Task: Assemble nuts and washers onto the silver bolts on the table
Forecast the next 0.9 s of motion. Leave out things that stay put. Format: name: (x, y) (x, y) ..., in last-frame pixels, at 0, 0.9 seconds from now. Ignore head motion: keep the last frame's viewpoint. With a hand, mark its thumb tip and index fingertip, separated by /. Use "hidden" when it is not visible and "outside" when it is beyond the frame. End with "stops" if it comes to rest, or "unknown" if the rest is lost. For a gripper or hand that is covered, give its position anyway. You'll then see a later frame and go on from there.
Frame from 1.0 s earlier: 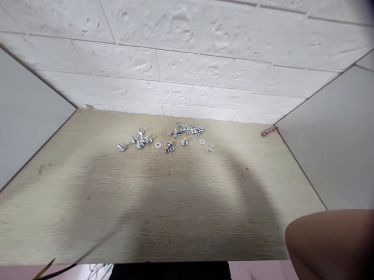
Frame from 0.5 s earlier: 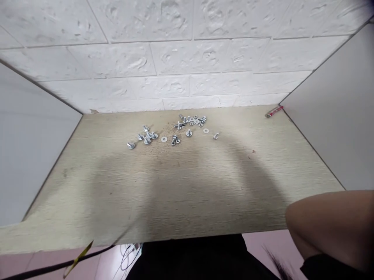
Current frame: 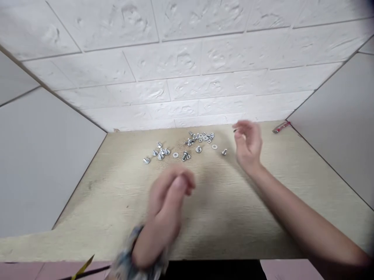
left hand: (183, 185)/(193, 189) (204, 153)/(206, 158)
right hand: (241, 133)/(240, 120) (220, 151)/(219, 152)

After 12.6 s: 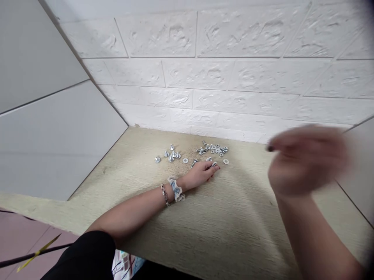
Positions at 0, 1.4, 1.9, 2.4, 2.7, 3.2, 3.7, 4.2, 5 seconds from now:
flat silver washer: (226, 161) (213, 163) (214, 163) (213, 164) (211, 166) (210, 163) (211, 160) stops
silver hex nut: hidden hidden hidden hidden hidden hidden (222, 153) (224, 157) (226, 166)
left hand: (220, 167)/(215, 175) (221, 166)/(217, 175) (219, 167)/(215, 176) (220, 166)/(216, 175) (218, 168)/(215, 173) (218, 165)/(219, 168) (216, 163)/(215, 167) (215, 161)/(216, 161) (214, 164)/(217, 162)
right hand: (253, 138)/(243, 135) (214, 163)/(214, 168) (214, 160)/(215, 165) (212, 162)/(211, 165) (211, 166)/(211, 166) (222, 146)/(220, 149) (219, 154)/(222, 155) (220, 157)/(222, 161) (222, 169)/(220, 163)

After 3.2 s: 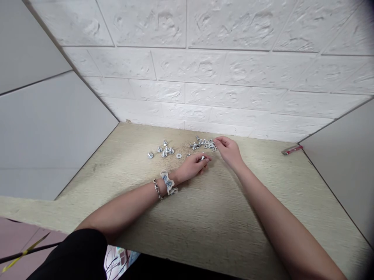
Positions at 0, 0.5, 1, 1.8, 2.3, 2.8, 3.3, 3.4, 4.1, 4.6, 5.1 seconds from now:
silver hex nut: hidden (215, 148) (217, 152) (218, 160) (215, 160) (208, 156) (208, 159) stops
right hand: (214, 141)/(212, 143) (212, 149)/(215, 150) (213, 152)/(215, 155) (214, 163)/(212, 158) (216, 163)/(212, 162) (212, 159)/(208, 158) (210, 161)/(204, 157) (210, 161)/(203, 156) (210, 161)/(204, 157) (210, 161)/(206, 158) (208, 162)/(208, 160)

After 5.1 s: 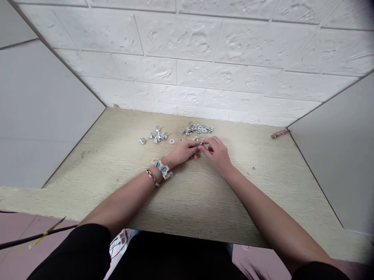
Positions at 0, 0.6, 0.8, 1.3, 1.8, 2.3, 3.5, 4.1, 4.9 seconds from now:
left hand: (202, 148)/(207, 147) (201, 147)/(206, 148) (201, 148)/(207, 147) (201, 151)/(202, 158) (204, 149)/(202, 154) (203, 145)/(203, 149) (200, 147)/(203, 149) (201, 146)/(200, 152) (201, 145)/(201, 149)
right hand: (200, 146)/(200, 145) (201, 146)/(199, 144) (200, 146)/(200, 147) (199, 146)/(207, 155) (204, 148)/(206, 160) (204, 146)/(199, 137) (201, 146)/(197, 140) (201, 144)/(202, 140) (204, 142)/(197, 142)

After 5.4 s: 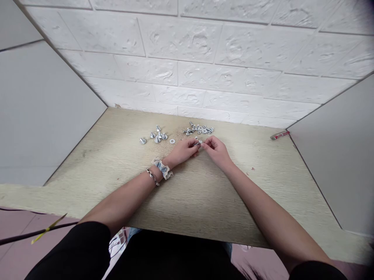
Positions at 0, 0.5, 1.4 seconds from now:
right hand: (201, 144)/(205, 146) (197, 149)/(195, 138) (199, 147)/(199, 139)

